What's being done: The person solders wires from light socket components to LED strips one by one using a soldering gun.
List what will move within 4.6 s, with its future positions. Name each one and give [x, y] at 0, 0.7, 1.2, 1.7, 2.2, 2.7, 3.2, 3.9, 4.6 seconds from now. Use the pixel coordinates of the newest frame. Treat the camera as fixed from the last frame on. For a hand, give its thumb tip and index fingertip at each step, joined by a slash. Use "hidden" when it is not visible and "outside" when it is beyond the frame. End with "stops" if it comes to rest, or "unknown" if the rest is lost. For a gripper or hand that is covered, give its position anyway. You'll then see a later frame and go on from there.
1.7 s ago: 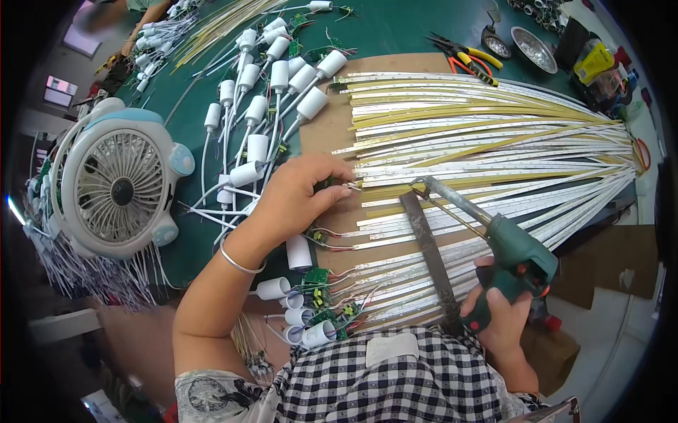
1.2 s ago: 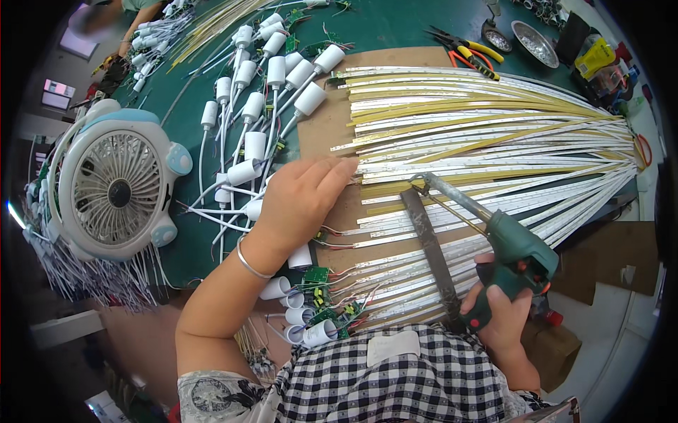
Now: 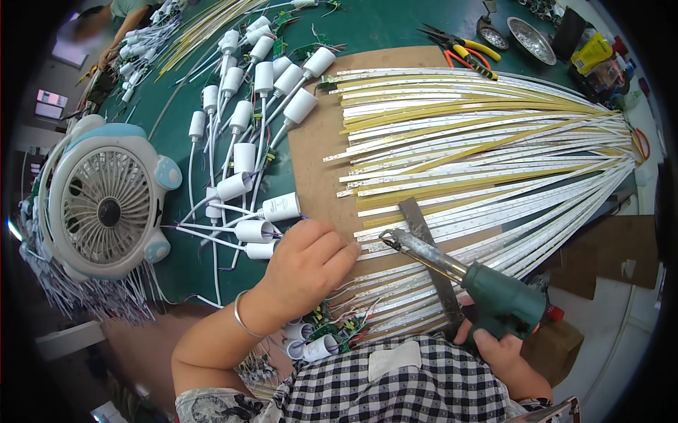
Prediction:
green soldering gun: [494, 293] [486, 301] [479, 304] [468, 303] [471, 302] [474, 297] [485, 294] [498, 286] [483, 296]
white light socket with cable and circuit board: [281, 207] [286, 211] [285, 213] [286, 213] [285, 212] [284, 210] [287, 208] [298, 203] [286, 213]
left hand: [342, 263]/[355, 248] [345, 267]/[354, 255] [345, 268]/[354, 254] [342, 271]/[356, 252] [343, 270]/[355, 251] [344, 266]/[352, 252] [346, 265]/[351, 254] [339, 271]/[352, 262] [348, 261]/[350, 256]
right hand: [476, 334]/[479, 285] [467, 344]/[470, 298] [460, 341]/[458, 322] [451, 345]/[451, 325] [453, 344]/[453, 326] [455, 340]/[455, 322] [466, 337]/[471, 290] [478, 333]/[484, 289] [467, 334]/[463, 311]

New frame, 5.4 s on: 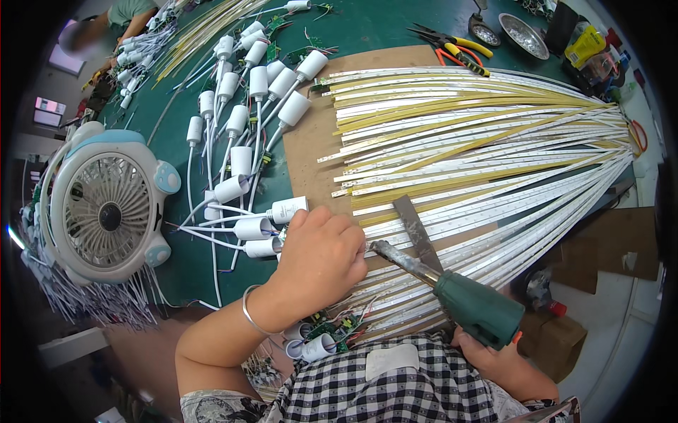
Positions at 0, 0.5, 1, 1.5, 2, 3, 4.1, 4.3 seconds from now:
green soldering gun: [468, 301] [494, 290] [491, 288] [488, 287] [505, 277] [522, 261] [525, 238] [525, 241]
white light socket with cable and circuit board: [289, 209] [286, 209] [286, 211] [284, 210] [290, 222] hidden [288, 314] [288, 314]
white light socket with cable and circuit board: [231, 188] [231, 188] [231, 188] [231, 188] [231, 188] [231, 188] [239, 220] [241, 227]
left hand: [353, 255]/[353, 253] [351, 254]/[350, 252] [349, 256]/[349, 252] [348, 255]/[349, 249] [293, 238]/[303, 203] [318, 306]/[329, 284] [311, 242]/[302, 221] [320, 231]/[315, 216]
right hand: [454, 342]/[456, 323] [471, 338]/[478, 290] [472, 335]/[474, 292] [470, 332]/[471, 290] [483, 322]/[485, 284] [506, 309]/[503, 271] [507, 290]/[508, 249] [507, 291]/[507, 254]

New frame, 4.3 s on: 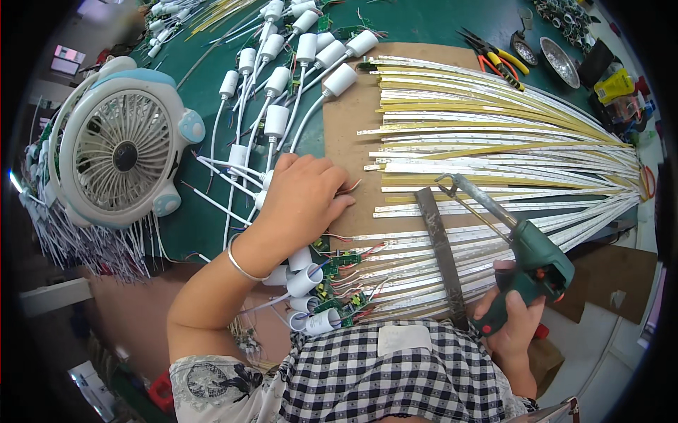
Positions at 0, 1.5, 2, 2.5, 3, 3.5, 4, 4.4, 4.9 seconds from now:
green soldering gun: [534, 251] [479, 293] [480, 289] [476, 285] [472, 284] [474, 285] [469, 284] [489, 281] [487, 285]
white light socket with cable and circuit board: [267, 184] [291, 189] stops
left hand: [346, 203]/[344, 187] [358, 226]/[363, 221] [358, 222]/[362, 218] stops
right hand: [512, 292]/[515, 260] [456, 328]/[463, 295] [457, 325]/[459, 301] [455, 320]/[456, 302] [450, 322]/[453, 301] [452, 323]/[455, 306] [445, 326]/[450, 305] [462, 323]/[473, 283] [465, 325]/[471, 288]

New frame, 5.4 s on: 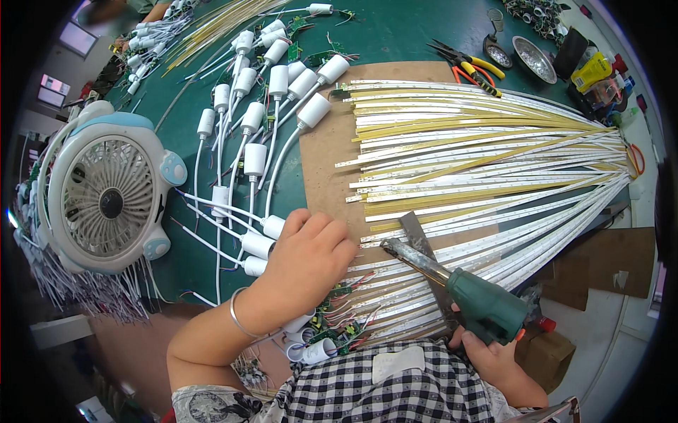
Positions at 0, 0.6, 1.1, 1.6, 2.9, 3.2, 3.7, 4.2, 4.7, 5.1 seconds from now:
green soldering gun: [478, 298] [478, 298] [468, 300] [463, 299] [599, 92] [588, 209] [488, 295] [476, 297] [486, 293] [501, 283]
left hand: [340, 260]/[346, 254] [348, 253]/[350, 247] [344, 260]/[354, 253] [345, 260]/[355, 253] [344, 255]/[348, 251] [352, 253]/[352, 250] stops
right hand: [463, 339]/[463, 304] [463, 337]/[461, 306] [458, 338]/[455, 307] [455, 333]/[450, 310] [580, 104]/[584, 102] [565, 246]/[566, 211] [471, 335]/[474, 296] [460, 336]/[457, 309] [462, 334]/[462, 311] [480, 328]/[486, 285]

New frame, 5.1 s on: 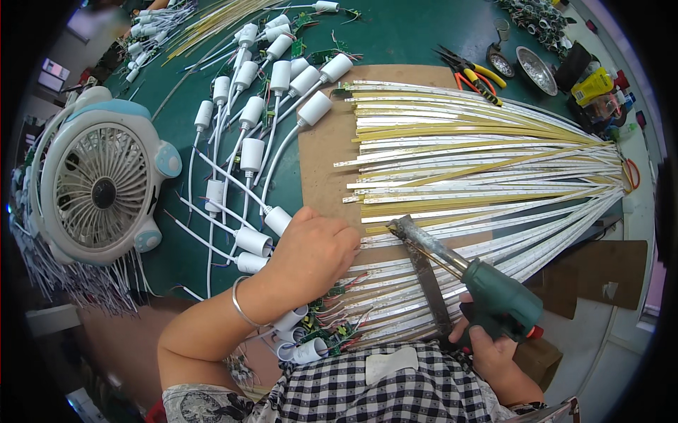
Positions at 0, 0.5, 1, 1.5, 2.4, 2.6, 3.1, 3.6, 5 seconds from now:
green soldering gun: [494, 289] [476, 303] [464, 308] [531, 228] [511, 209] [518, 207] [516, 205] [512, 212] [516, 207]
white light socket with cable and circuit board: [278, 220] [282, 224] [283, 225] [281, 225] [284, 243] [282, 244] [275, 246] [269, 249] hidden
left hand: [351, 252]/[348, 251] [350, 265]/[347, 262] [350, 265]/[348, 263] [349, 264]/[346, 263] [299, 250]/[292, 232] [286, 263]/[272, 253] [334, 249]/[350, 237] [302, 134]/[301, 113] [321, 209]/[320, 204]
right hand: [471, 333]/[479, 291] [456, 344]/[459, 306] [453, 347]/[450, 319] [514, 270]/[521, 229] [499, 252]/[506, 212] [502, 247]/[511, 207] [504, 245]/[507, 206] [496, 251]/[504, 213] [502, 246]/[506, 210]

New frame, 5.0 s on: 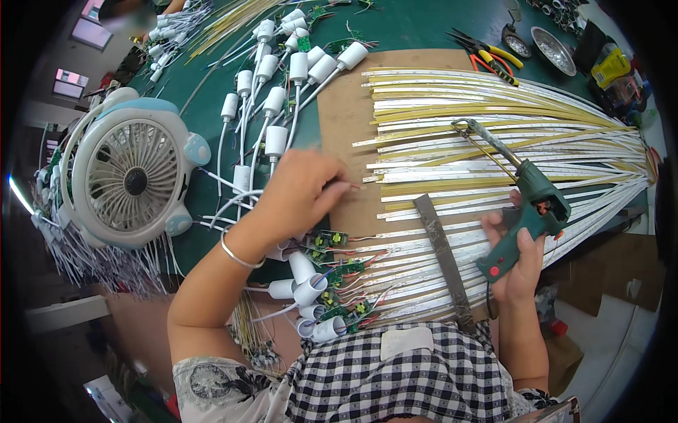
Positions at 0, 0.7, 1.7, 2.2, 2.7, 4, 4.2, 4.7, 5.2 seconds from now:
green soldering gun: [537, 189] [515, 268] [476, 274] [479, 276] [500, 269] [502, 269] [510, 264] [511, 261] [501, 269]
left hand: [344, 190]/[343, 185] [361, 228]/[360, 226] [362, 231]/[358, 231] [363, 231]/[359, 231] [361, 231]/[359, 231] [357, 234]/[362, 227] [355, 226]/[359, 220] [361, 228]/[366, 223] [368, 222]/[373, 216]
right hand: [523, 230]/[528, 193] [494, 313]/[497, 269] [456, 320]/[457, 298] [463, 317]/[462, 295] [473, 316]/[477, 282] [479, 314]/[487, 274] [489, 307]/[493, 270] [491, 302]/[495, 267] [478, 313]/[485, 275]

